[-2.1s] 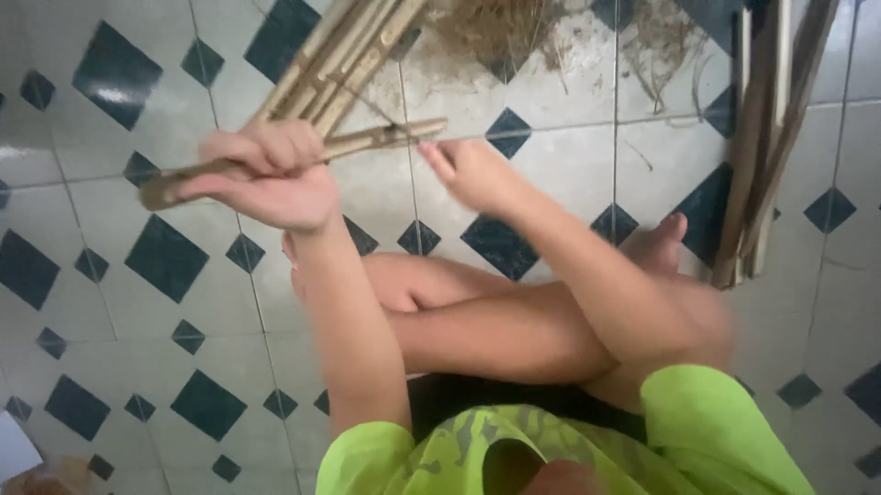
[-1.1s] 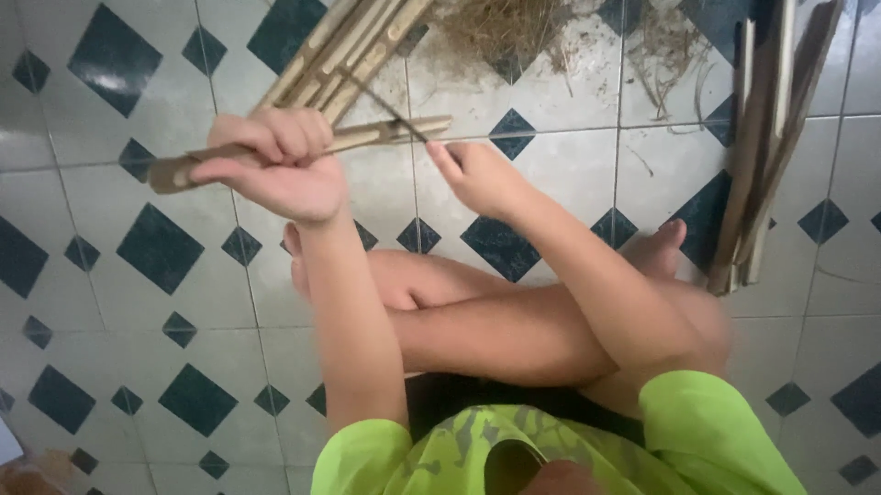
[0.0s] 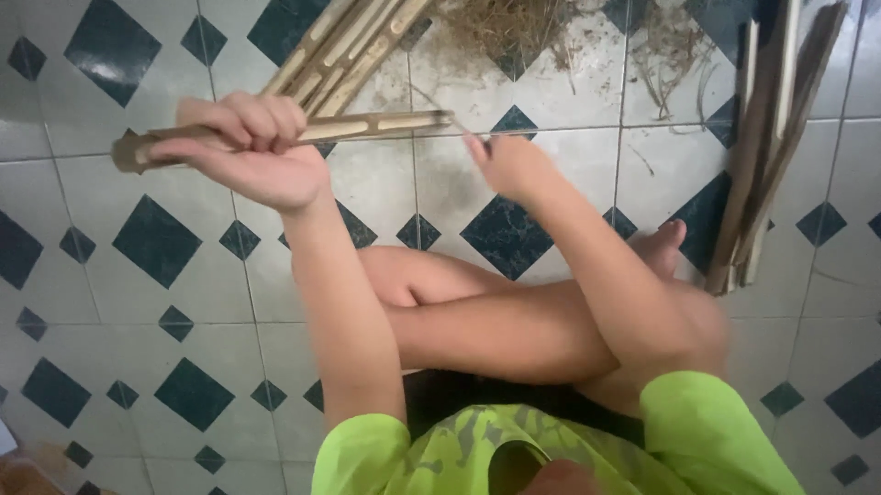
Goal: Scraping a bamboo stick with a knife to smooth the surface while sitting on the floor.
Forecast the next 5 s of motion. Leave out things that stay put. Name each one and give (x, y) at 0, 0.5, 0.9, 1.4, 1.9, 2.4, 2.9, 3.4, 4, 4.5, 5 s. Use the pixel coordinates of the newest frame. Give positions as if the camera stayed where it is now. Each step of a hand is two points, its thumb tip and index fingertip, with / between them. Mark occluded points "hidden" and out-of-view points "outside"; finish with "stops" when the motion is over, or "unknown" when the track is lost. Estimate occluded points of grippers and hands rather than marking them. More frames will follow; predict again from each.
split bamboo stick: (314, 131) (317, 139) (325, 137) (319, 139) (325, 144) (326, 144) (316, 145) (317, 147) (343, 137) (349, 143) (352, 145)
black-handled knife: (452, 120) (531, 84) (415, 121) (383, 120) (387, 134) (424, 124) (407, 125) (393, 138) (412, 132) (435, 124) (425, 134)
left hand: (159, 169)/(234, 137) (162, 194)/(237, 152) (176, 178)/(251, 141) (192, 154)/(245, 137) (210, 161)/(261, 156) (212, 148)/(240, 132) (204, 154)/(236, 140) (201, 151)/(248, 149) (213, 129)/(267, 156) (230, 125)/(270, 172) (247, 130)/(277, 179)
right hand: (471, 141)/(496, 168) (542, 107)/(572, 124) (454, 150)/(464, 160) (429, 151)/(439, 185) (420, 164)/(430, 188) (443, 139)/(457, 173) (433, 144)/(453, 178) (422, 181)/(439, 199) (434, 171)/(449, 197) (460, 164)/(469, 177) (458, 167)/(467, 182)

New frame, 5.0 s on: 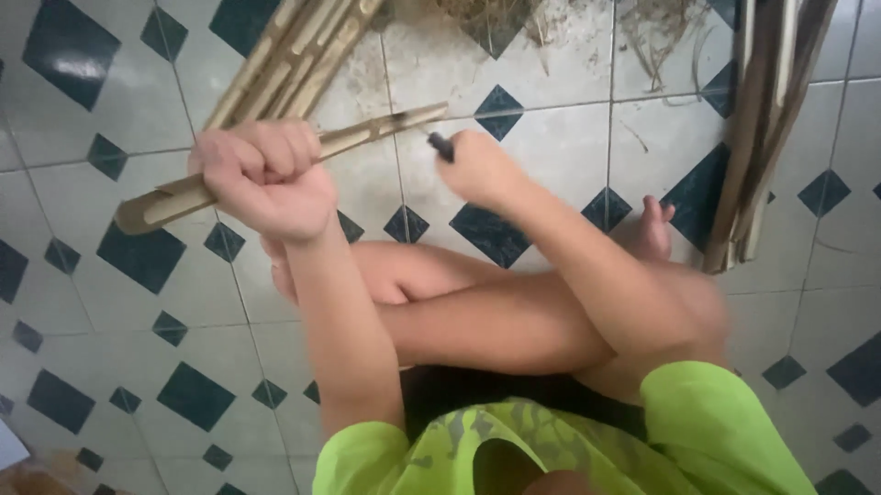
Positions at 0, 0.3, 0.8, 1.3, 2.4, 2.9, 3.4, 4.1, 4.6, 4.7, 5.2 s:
split bamboo stick: (325, 144) (326, 135) (297, 174) (287, 159) (288, 141) (281, 138) (290, 143) (295, 144) (296, 143) (301, 146) (317, 161)
black-handled knife: (410, 124) (407, 133) (389, 107) (392, 120) (386, 126) (402, 122) (370, 120) (365, 125) (359, 121) (359, 120) (370, 128)
left hand: (207, 136)/(247, 185) (228, 134)/(275, 183) (352, 113)/(377, 134) (258, 107)/(292, 162) (170, 124)/(219, 184) (157, 121)/(204, 179) (182, 121)/(219, 188) (227, 182)/(223, 208) (233, 194)/(228, 212) (247, 208)/(229, 218) (276, 244)/(249, 239)
right hand: (446, 158)/(456, 172) (432, 168)/(442, 184) (423, 166)/(442, 188) (430, 169)/(445, 188) (430, 172)/(445, 190) (427, 131)/(440, 168) (408, 141)/(426, 190) (407, 139)/(435, 192) (402, 142)/(422, 192) (404, 139)/(425, 189) (402, 146)/(430, 191)

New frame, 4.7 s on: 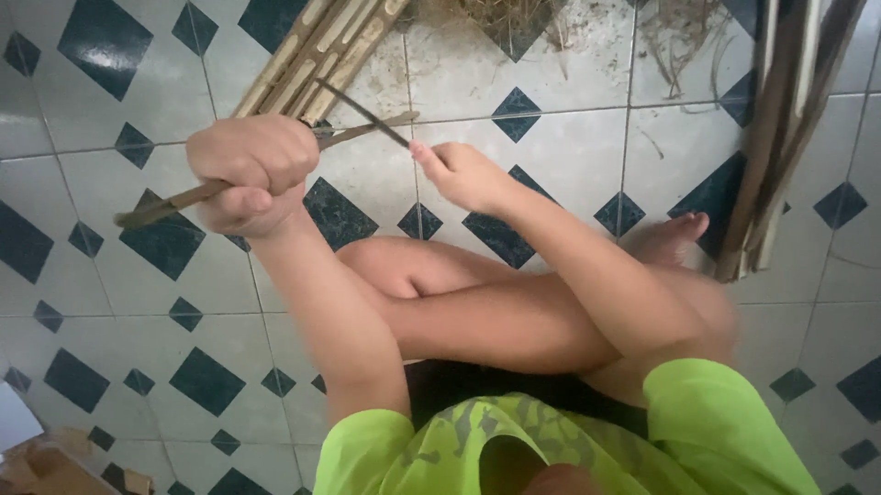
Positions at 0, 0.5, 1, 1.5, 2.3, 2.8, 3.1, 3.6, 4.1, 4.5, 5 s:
split bamboo stick: (321, 143) (336, 158) (344, 157) (335, 153) (319, 143) (292, 144) (283, 135) (270, 119) (304, 113) (303, 108) (300, 102)
black-handled knife: (376, 121) (385, 129) (379, 122) (416, 123) (397, 123) (400, 123) (403, 121) (387, 114) (412, 105) (407, 105) (417, 102)
left hand: (267, 200)/(249, 210) (293, 236)/(267, 231) (310, 228)/(280, 225) (292, 225)/(267, 218) (263, 177)/(263, 193) (152, 186)/(234, 164) (148, 219)/(219, 148) (237, 131)/(248, 101) (281, 125)/(302, 105) (281, 105)/(303, 89) (280, 105)/(299, 83)
right hand: (419, 140)/(437, 190) (417, 147)/(442, 193) (420, 149)/(442, 203) (444, 141)/(468, 181) (429, 145)/(448, 192) (432, 155)/(450, 185) (434, 148)/(455, 182) (423, 144)/(432, 189) (439, 136)/(455, 179) (439, 137)/(447, 184) (441, 131)/(458, 176)

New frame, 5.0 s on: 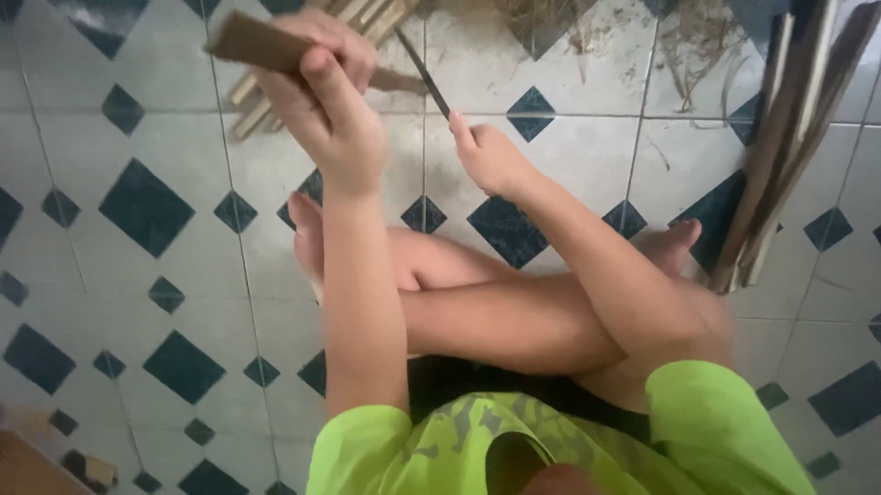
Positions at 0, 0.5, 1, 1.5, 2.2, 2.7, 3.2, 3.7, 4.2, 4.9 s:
split bamboo stick: (337, 66) (331, 71) (325, 68) (304, 124) (334, 94) (543, 38) (822, 65) (698, 83) (512, 85) (480, 110)
black-handled knife: (431, 87) (420, 87) (441, 107) (468, 72) (646, 6) outside outside (873, 47) (657, 57) (507, 119)
left hand: (319, 66)/(337, 46) (319, 74)/(332, 52) (303, 60)/(322, 52) (257, 103)/(274, 111) (171, 105)/(228, 144) (381, 42)/(388, 77) (468, 115)/(451, 64) (596, 156)/(590, 79) (531, 113)/(546, 90) (469, 96)/(499, 112)
right hand: (455, 119)/(466, 166) (450, 117)/(460, 169) (465, 131)/(486, 168) (491, 97)/(510, 128) (587, 29)/(587, 49) outside outside (723, 69)/(774, 59) (603, 70)/(594, 59) (516, 159)/(501, 167)

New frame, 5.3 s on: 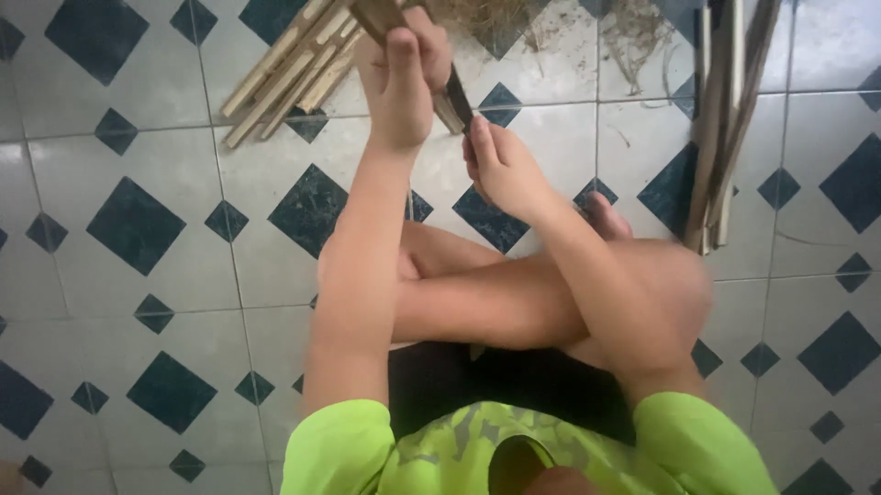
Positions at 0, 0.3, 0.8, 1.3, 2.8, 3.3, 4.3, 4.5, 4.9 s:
split bamboo stick: (413, 62) (388, 67) (381, 65) (376, 65) (456, 67) (424, 71) (423, 67) (434, 72) (410, 58)
black-handled knife: (458, 99) (452, 98) (439, 83) (476, 121) (478, 114) (473, 78) (470, 85) (472, 90) (488, 118)
left hand: (399, 45)/(434, 71) (374, 39)/(414, 58) (353, 43)/(396, 51) (314, 30)/(364, 52) (448, 46)/(470, 63) (391, 39)/(410, 27) (368, 71)/(412, 67) (393, 74)/(427, 75) (357, 50)/(398, 54)
right hand: (477, 121)/(472, 165) (474, 129)/(475, 174) (467, 125)/(470, 169) (496, 149)/(509, 180) (493, 124)/(502, 152) (496, 105)/(494, 140) (495, 126)/(492, 142) (495, 130)/(497, 168) (508, 144)/(519, 173)

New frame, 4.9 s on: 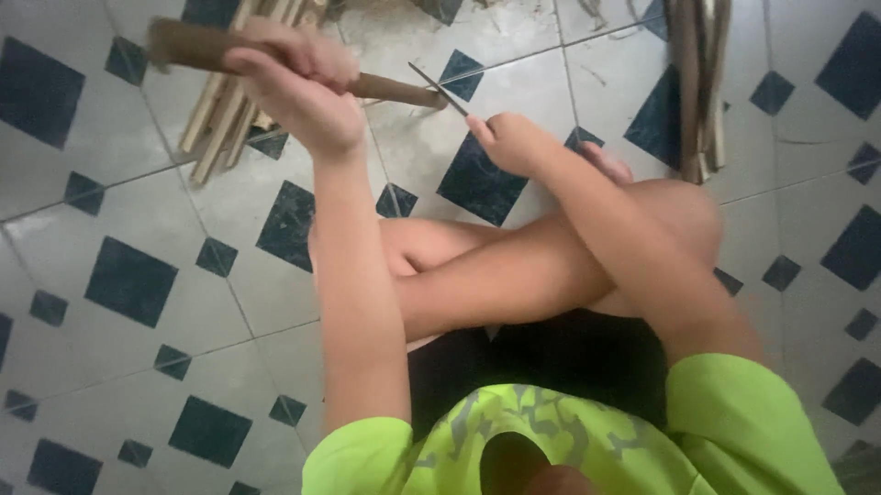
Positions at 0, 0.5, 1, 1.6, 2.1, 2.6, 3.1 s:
split bamboo stick: (310, 71) (351, 63) (345, 68) (319, 75) (266, 88) (300, 66) (328, 42)
black-handled knife: (449, 98) (450, 84) (461, 89) (457, 102) (533, 40) outside (527, 13)
left hand: (241, 81)/(302, 68) (287, 68)/(346, 66) (278, 78)/(337, 75) (197, 83)/(261, 67) (82, 157)/(158, 114) (113, 147)/(163, 114) (121, 149)/(163, 118)
right hand: (475, 120)/(495, 148) (480, 118)/(498, 150) (487, 112)/(506, 142) (479, 115)/(501, 132) (548, 64)/(575, 65) outside/(515, 1) outside

